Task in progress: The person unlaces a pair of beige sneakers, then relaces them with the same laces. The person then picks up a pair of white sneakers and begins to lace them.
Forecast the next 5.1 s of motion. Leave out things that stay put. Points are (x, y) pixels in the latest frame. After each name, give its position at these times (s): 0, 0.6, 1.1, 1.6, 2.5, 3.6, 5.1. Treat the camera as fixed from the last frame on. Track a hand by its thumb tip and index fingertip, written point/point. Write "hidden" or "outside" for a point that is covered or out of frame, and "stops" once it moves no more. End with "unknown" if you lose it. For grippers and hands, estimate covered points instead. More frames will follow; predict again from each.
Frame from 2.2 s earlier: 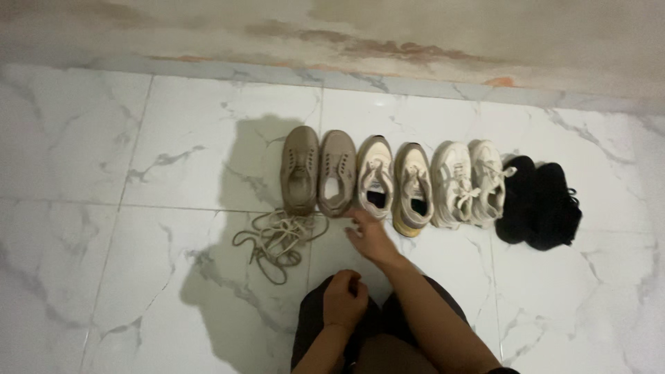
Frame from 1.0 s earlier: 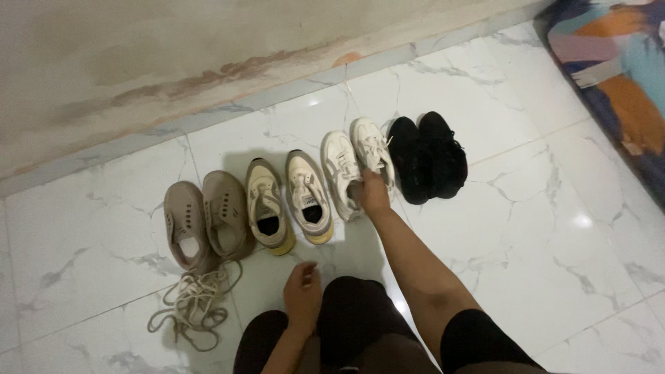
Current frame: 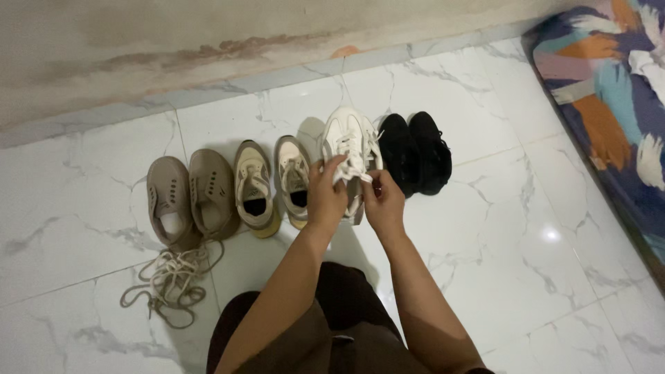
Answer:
white sneaker: (345, 156) (336, 168) (326, 165) (328, 155) (327, 151) (343, 147) (329, 147)
white shoelace: (354, 166) (346, 180) (333, 181) (338, 183) (328, 166) (346, 164) (337, 160)
left hand: (337, 183)/(345, 160) (327, 195)/(329, 177) (321, 191)/(322, 172) (319, 188)/(328, 169) (314, 193)/(312, 167) (339, 188)/(315, 148) (318, 193)/(300, 153)
right hand: (362, 180)/(365, 178) (366, 190)/(372, 185) (346, 205)/(344, 208) (355, 195)/(352, 185) (336, 172)/(335, 159) (337, 180)/(343, 196) (333, 169)/(338, 162)

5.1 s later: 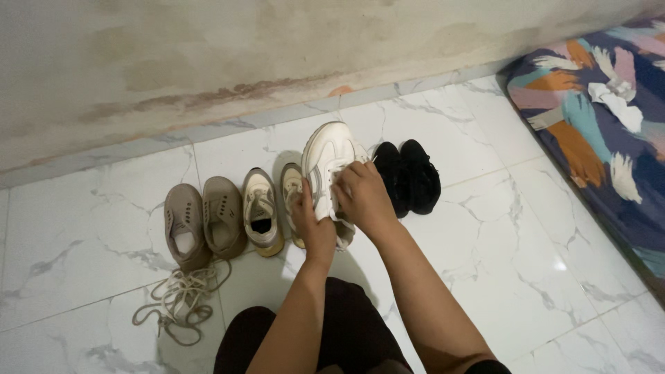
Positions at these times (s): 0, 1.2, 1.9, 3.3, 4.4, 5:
white sneaker: (329, 172) (332, 168) (332, 171) (321, 171) (320, 168) (317, 166)
white shoelace: (337, 181) (335, 189) (335, 182) (329, 186) (321, 186) (320, 183)
left hand: (321, 214)/(304, 177) (308, 183)/(321, 186) (303, 192)/(309, 182) (316, 199)/(297, 174) (299, 183)/(308, 177) (312, 187)/(287, 164)
right hand: (334, 188)/(338, 182) (336, 207)/(344, 229) (322, 200)/(340, 210) (331, 191)/(334, 188) (323, 227)/(323, 229) (332, 262)/(339, 265)

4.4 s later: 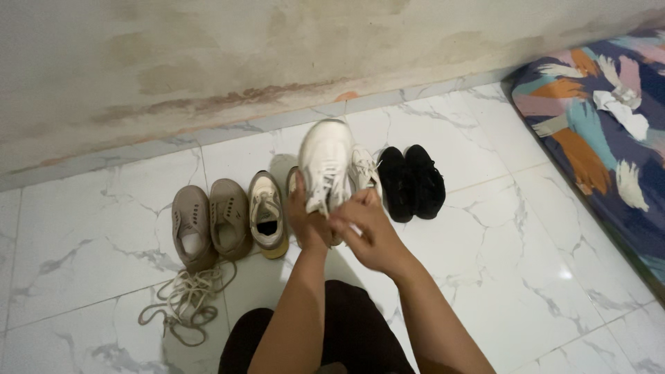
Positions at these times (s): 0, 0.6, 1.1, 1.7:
left hand: (306, 185)/(315, 179) (318, 189)/(294, 166) (328, 195)/(301, 173) (326, 210)/(302, 177)
right hand: (332, 227)/(332, 230) (341, 262)/(347, 265) (328, 217)/(339, 223) (327, 214)/(337, 225)

